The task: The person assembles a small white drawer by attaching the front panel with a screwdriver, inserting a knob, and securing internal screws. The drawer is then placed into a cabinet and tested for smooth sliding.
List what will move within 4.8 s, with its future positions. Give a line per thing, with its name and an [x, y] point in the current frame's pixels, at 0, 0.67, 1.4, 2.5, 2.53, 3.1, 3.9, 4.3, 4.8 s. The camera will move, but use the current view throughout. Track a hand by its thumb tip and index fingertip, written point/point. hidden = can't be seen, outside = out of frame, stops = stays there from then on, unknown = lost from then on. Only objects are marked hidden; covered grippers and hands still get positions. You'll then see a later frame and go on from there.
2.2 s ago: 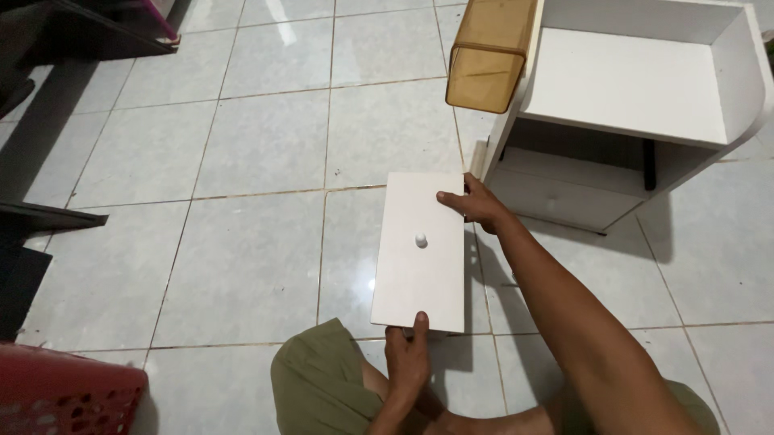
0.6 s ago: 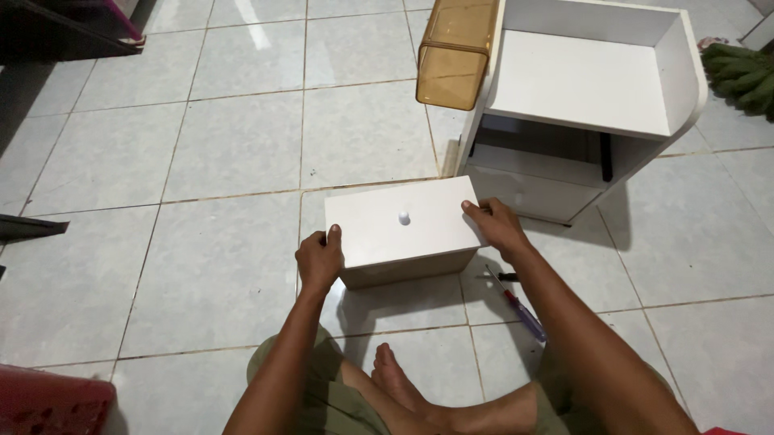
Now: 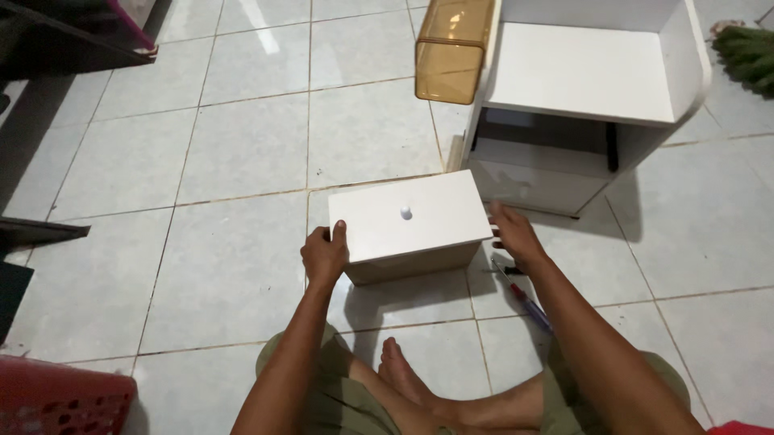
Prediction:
white drawer with knob: [409, 226] [423, 218] [420, 211] stops
purple and red screwdriver: [526, 302] [535, 292] [535, 298] [527, 296] [527, 296] [526, 296] [526, 293] [528, 277] [568, 236]
left hand: [342, 224]/[333, 236] [449, 257]/[454, 193] [418, 251]/[445, 209] [445, 256]/[440, 207] [445, 251]/[438, 207] [451, 214]/[432, 181] stops
right hand: [493, 205]/[489, 210] [518, 303]/[529, 290] [521, 302]/[517, 299] [520, 304]/[516, 299] [520, 304]/[516, 299] [520, 310]/[517, 299] [518, 308]/[516, 301] [510, 289]/[510, 282] [554, 257]/[554, 245]

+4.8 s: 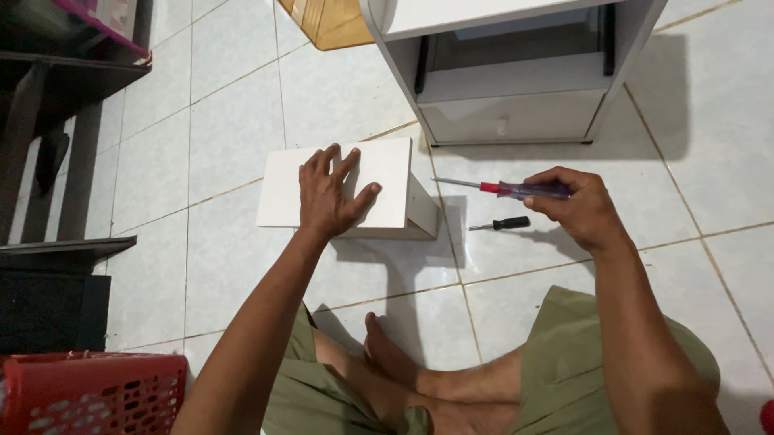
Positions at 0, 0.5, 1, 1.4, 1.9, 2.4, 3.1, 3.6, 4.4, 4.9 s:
purple and red screwdriver: [505, 188] [485, 207] [482, 207] [482, 208] [483, 201] [482, 204] [476, 207] stops
right hand: [527, 205]/[529, 188] [505, 221]/[506, 204] [504, 221]/[504, 204] [502, 221]/[503, 205] [511, 209]/[511, 187] [507, 209]/[515, 199] [492, 210]/[488, 201] [493, 218]/[484, 199] [487, 224]/[470, 198] [494, 221]/[470, 195]

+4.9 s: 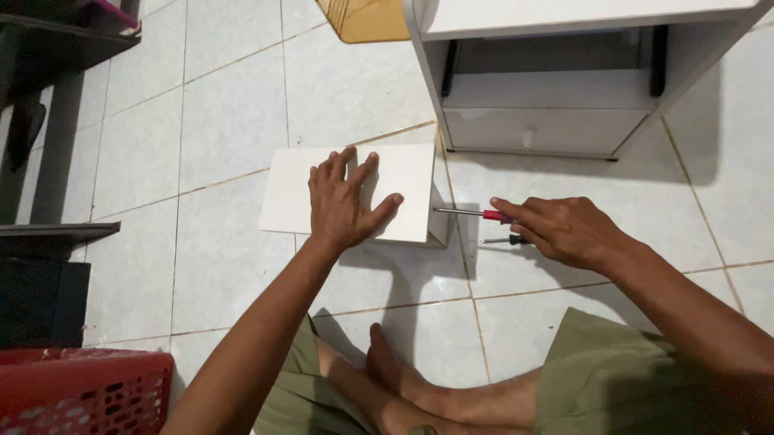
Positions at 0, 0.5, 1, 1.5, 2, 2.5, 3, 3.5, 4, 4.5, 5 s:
white drawer with knob: [353, 196] [345, 185] [345, 191] [341, 189] [339, 191] [341, 186] [349, 204] [337, 202] [313, 210] [306, 213] [311, 225]
purple and red screwdriver: [497, 216] [491, 211] [494, 222] [494, 218] [493, 223] [496, 213] [602, 292] [456, 225] [429, 151] [392, 108] [392, 137]
left hand: [400, 201]/[372, 157] [401, 197]/[361, 150] [402, 199]/[364, 150] [401, 201]/[363, 153] [403, 201]/[363, 154] [400, 194]/[361, 147] [332, 189]/[306, 141] [270, 190]/[280, 185] [266, 225]/[279, 228] [290, 260]/[304, 266] [307, 276]/[324, 283]
right hand: [517, 233]/[493, 204] [519, 233]/[498, 212] [513, 229]/[498, 213] [510, 213]/[494, 206] [510, 219]/[496, 218] [509, 231]/[504, 222] [587, 321]/[585, 321] [430, 250]/[441, 227] [409, 184]/[418, 181] [381, 132]/[385, 130] [375, 163]/[387, 145]

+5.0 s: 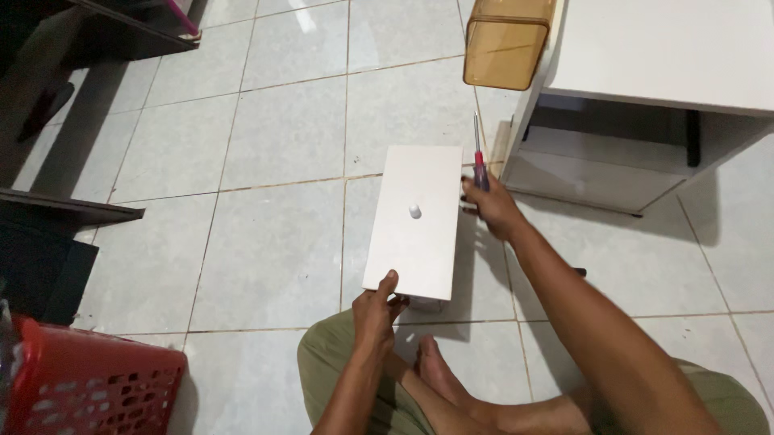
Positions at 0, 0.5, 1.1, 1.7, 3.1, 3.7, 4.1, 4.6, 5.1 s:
white drawer with knob: [415, 224] [425, 226] [415, 211] [427, 210] stops
purple and red screwdriver: [480, 166] [490, 251] [502, 201] [551, 270] [534, 282] [528, 279] [527, 279] [530, 279] [516, 280]
left hand: [391, 273]/[396, 284] [414, 275]/[420, 284] [443, 252]/[446, 254] [432, 233]/[416, 254] [469, 195]/[456, 170] stops
right hand: [465, 183]/[469, 172] [465, 277]/[472, 266] [482, 219]/[488, 219] [555, 292]/[556, 279] [548, 305]/[546, 280] [542, 302]/[540, 279] [540, 302]/[539, 277] [542, 305]/[544, 282] [534, 293]/[524, 282]

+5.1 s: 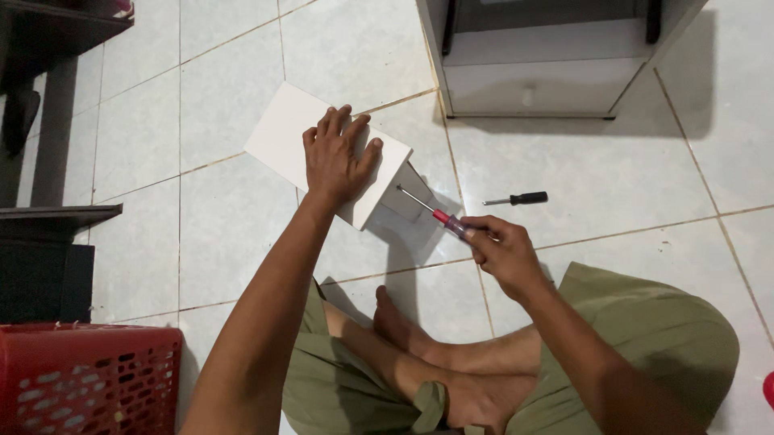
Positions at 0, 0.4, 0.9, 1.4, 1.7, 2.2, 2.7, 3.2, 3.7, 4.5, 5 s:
white drawer with knob: [337, 160] [339, 157] [337, 158] [341, 160] [339, 158] [338, 157] [340, 155] [336, 159] [340, 159] [322, 169] [335, 209]
purple and red screwdriver: [450, 222] [450, 221] [452, 222] [450, 223] [449, 222] [453, 211] [448, 210] [454, 217] [477, 239] [475, 280] [475, 280]
left hand: [378, 145]/[366, 117] [379, 145]/[366, 117] [381, 146]/[367, 119] [381, 146]/[366, 117] [383, 149]/[363, 111] [401, 142]/[381, 142] [405, 142]/[384, 142] [400, 142]/[379, 142] [302, 164]/[314, 174] [311, 174]/[311, 164] [429, 306]/[392, 233]
right hand: [468, 233]/[460, 223] [473, 243]/[472, 215] [476, 231]/[464, 222] [461, 242]/[455, 211] [465, 242]/[456, 208] [470, 248]/[449, 213] [462, 250]/[449, 217] [469, 245]/[460, 213] [489, 262]/[485, 240] [383, 181]/[394, 157] [440, 186]/[410, 191]

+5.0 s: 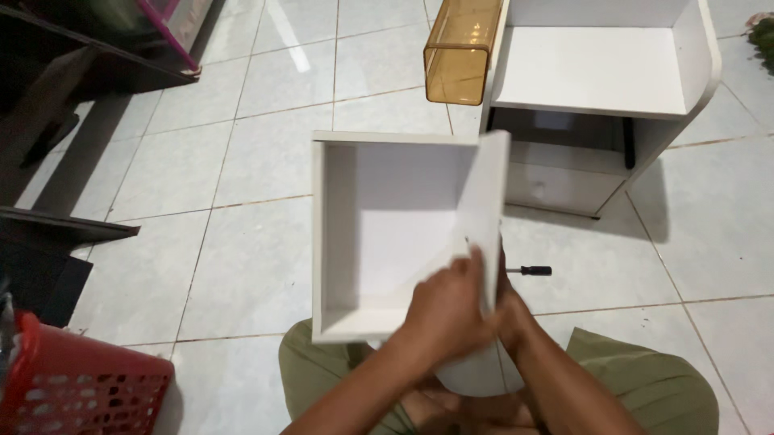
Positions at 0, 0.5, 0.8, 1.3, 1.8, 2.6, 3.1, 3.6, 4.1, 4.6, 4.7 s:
white drawer with knob: [405, 238] [414, 263] [410, 268] [409, 287] [409, 276] [435, 286] [400, 219] [412, 220] [403, 301] [427, 260] [438, 274]
left hand: [503, 309]/[473, 254] [338, 269]/[322, 213] [330, 275]/[315, 228] [319, 295]/[357, 284] [390, 308]/[431, 303] [387, 298]/[428, 294] [386, 255]/[435, 261] [386, 253]/[434, 267] [316, 306]/[353, 300] [374, 342]/[375, 295] [397, 360]/[372, 307]
right hand: [481, 240]/[448, 242] [480, 257]/[461, 260] [485, 247]/[475, 247] [495, 265]/[484, 232] [435, 312]/[459, 254] [549, 220]/[546, 205] [522, 201]/[521, 189] [521, 217]/[531, 203] [484, 209]/[490, 204] [573, 291]/[516, 269] [580, 287]/[530, 260]

